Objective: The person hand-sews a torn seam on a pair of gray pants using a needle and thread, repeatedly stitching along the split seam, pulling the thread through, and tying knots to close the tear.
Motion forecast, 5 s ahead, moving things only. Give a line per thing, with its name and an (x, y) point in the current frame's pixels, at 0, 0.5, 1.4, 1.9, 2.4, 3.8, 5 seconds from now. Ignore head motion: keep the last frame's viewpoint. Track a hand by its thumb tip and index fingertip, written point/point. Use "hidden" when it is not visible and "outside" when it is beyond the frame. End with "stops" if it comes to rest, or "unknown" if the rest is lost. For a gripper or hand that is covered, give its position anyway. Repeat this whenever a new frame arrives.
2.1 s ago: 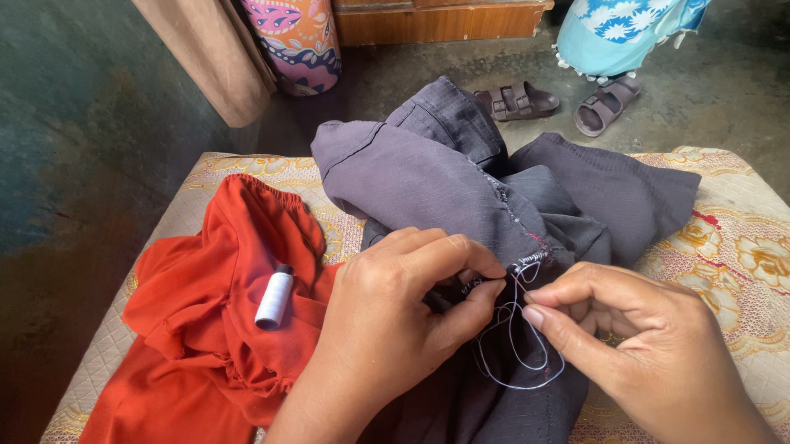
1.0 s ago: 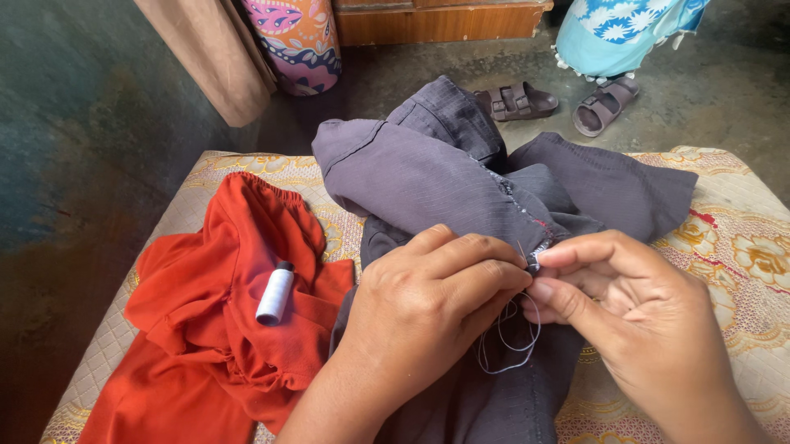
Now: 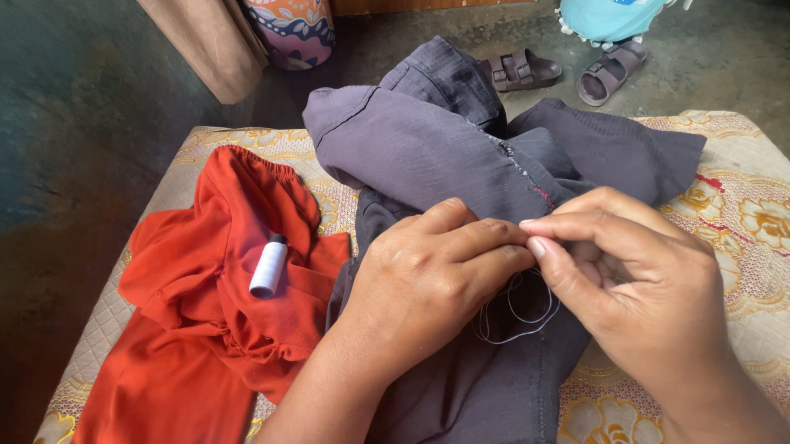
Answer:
sewing needle with white thread: (528, 236) (596, 214) (558, 252) (713, 246) (687, 325) (569, 317) (584, 333)
left hand: (505, 272)/(520, 249) (515, 260)/(513, 240) (496, 249)/(485, 236) (487, 259)/(487, 243) (535, 283)/(540, 267) (530, 289)/(560, 263) (521, 262)/(516, 239)
right hand: (537, 243)/(534, 223) (624, 210)/(622, 198) (558, 279)/(559, 254) (769, 251)/(737, 268) (782, 286)/(764, 307) (588, 337)/(574, 316) (615, 348)/(603, 343)

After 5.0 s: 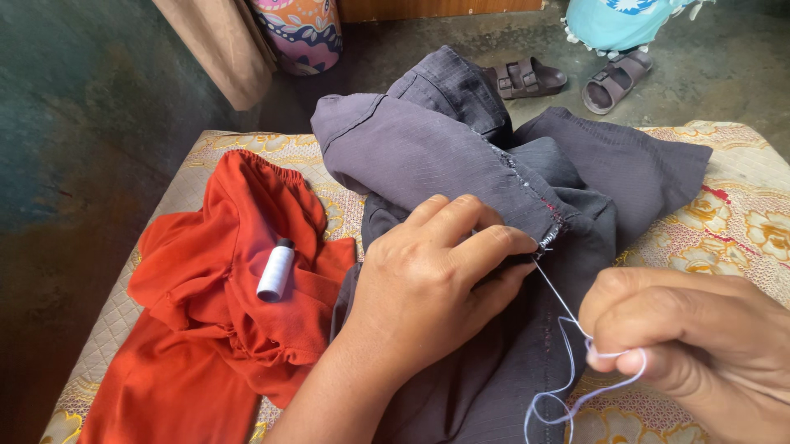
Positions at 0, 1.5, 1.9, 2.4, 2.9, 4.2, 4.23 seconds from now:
gray pants: (510, 223) (491, 223) stops
sewing needle with white thread: (588, 343) (544, 243) (553, 225) (564, 257) (502, 307) (501, 264) (501, 264)
left hand: (525, 270)/(520, 247) (474, 252)/(467, 245) stops
right hand: (619, 359)/(607, 353) (562, 248)/(557, 232) (567, 245)/(553, 206) (575, 264)/(577, 243) (530, 305)/(514, 297) (518, 286)/(517, 268) (518, 286)/(518, 269)

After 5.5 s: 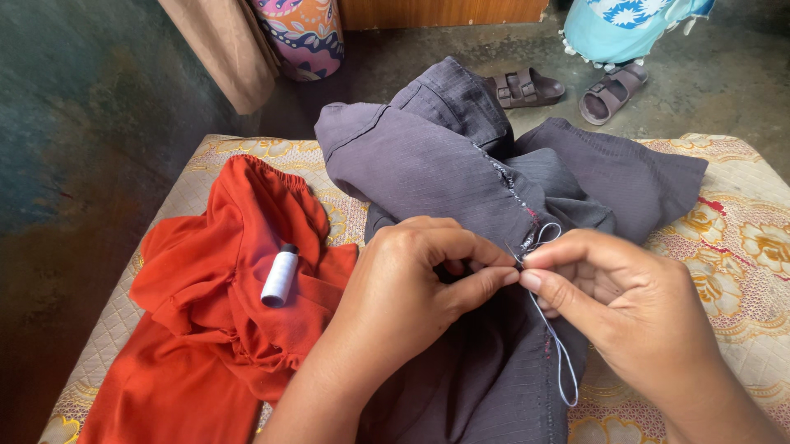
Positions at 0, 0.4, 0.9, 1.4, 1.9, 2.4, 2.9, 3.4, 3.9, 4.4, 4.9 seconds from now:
sewing needle with white thread: (517, 261) (526, 262) (621, 228) (599, 220) (596, 224) (534, 259) (571, 233) (568, 223) (569, 222) (600, 228) (702, 222)
left hand: (508, 276)/(502, 263) (524, 286)/(518, 269) (513, 276)/(500, 267) (507, 258)/(497, 261) (507, 256)/(493, 261) (501, 256)/(489, 262) (510, 265)/(495, 261) (503, 256)/(492, 260) (489, 239)/(479, 245) (480, 232)/(467, 234) (481, 236)/(467, 239)
right hand: (535, 280)/(526, 262) (544, 271)/(530, 255) (630, 228)/(617, 228) (608, 233)/(608, 198) (603, 239)/(610, 222) (549, 278)/(550, 248) (576, 247)/(579, 198) (572, 257)/(573, 206) (573, 260)/(574, 203) (610, 244)/(600, 207) (735, 216)/(714, 215)

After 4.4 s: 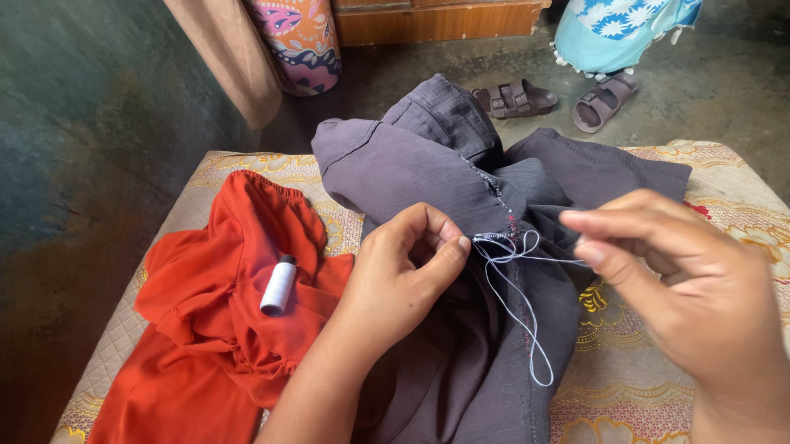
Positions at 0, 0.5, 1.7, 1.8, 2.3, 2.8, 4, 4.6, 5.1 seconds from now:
sewing needle with white thread: (575, 237) (668, 230) (634, 230) (627, 230) (572, 235) (499, 268) (500, 256) (737, 211) (577, 275)
left hand: (465, 243)/(453, 245) (465, 247)/(453, 249) (436, 399)/(431, 388) (419, 424)/(413, 403) (288, 400)/(310, 405) (317, 403)/(329, 406) (442, 240)/(436, 283) (465, 240)/(464, 217) (549, 336)/(553, 316)
right hand: (585, 253)/(575, 218) (696, 224)/(677, 223) (655, 214)/(642, 206) (643, 218)/(633, 203) (590, 239)/(571, 218) (516, 281)/(510, 260) (517, 267)/(508, 242) (757, 215)/(724, 258) (593, 284)/(580, 258)

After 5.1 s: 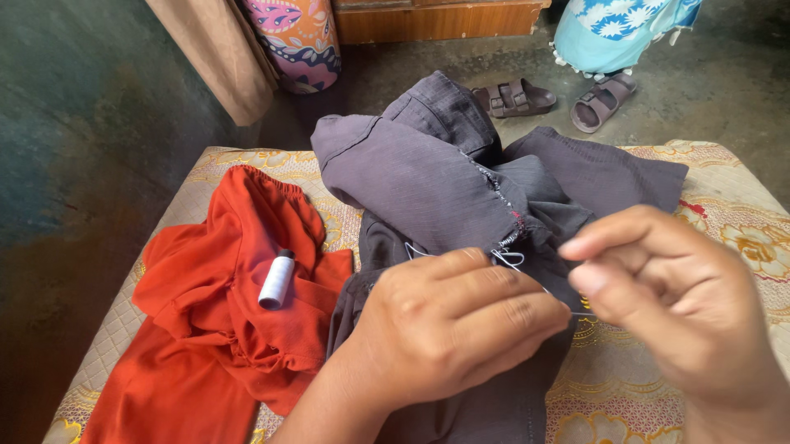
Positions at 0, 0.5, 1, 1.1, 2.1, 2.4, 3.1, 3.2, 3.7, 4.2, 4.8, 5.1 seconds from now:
sewing needle with white thread: (574, 269) (560, 263) (586, 238) (545, 248) (523, 258) (585, 263) (622, 231) (626, 230) (688, 217) (572, 264) (609, 228) (690, 217)
left hand: (546, 329)/(550, 308) (485, 242)/(492, 220) (503, 251)/(499, 234) (505, 252)/(502, 235) (489, 247)/(497, 228) (498, 262)/(508, 232) (473, 275)/(479, 255) (470, 274)/(476, 254) (448, 264)/(449, 244) (437, 249)/(454, 247) (433, 243)/(436, 243) (432, 239)/(428, 241)
right hand: (590, 278)/(577, 253) (588, 273)/(578, 258) (611, 256)/(596, 225) (563, 266)/(554, 233) (534, 279)/(527, 266) (605, 270)/(585, 260) (655, 241)/(633, 222) (657, 241)/(638, 222) (736, 221)/(709, 223) (580, 259)/(580, 253) (632, 230)/(615, 231) (710, 212)/(707, 230)

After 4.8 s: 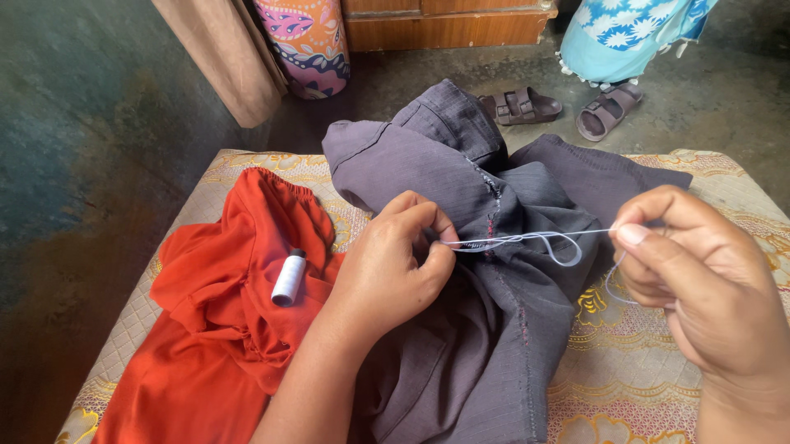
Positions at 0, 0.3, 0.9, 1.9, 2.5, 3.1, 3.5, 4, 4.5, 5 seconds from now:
sewing needle with white thread: (615, 231) (695, 220) (642, 246) (577, 264) (640, 263) (609, 281) (529, 267) (564, 259) (568, 238) (529, 239)
left hand: (442, 243)/(445, 243) (440, 239)/(436, 241) (472, 230)/(446, 233) (449, 210)/(445, 206) (470, 233)/(460, 228) (514, 275)/(511, 258) (514, 283)/(504, 259) (471, 269)/(474, 250) (478, 263)/(469, 243) (488, 268)/(479, 249)
right hand: (637, 233)/(620, 234) (713, 216)/(711, 234) (653, 235)/(650, 247) (609, 266)/(588, 269) (690, 276)/(664, 288) (621, 272)/(602, 255) (540, 268)/(528, 257) (582, 253)/(558, 262) (584, 231)/(564, 239) (535, 251)/(536, 233)

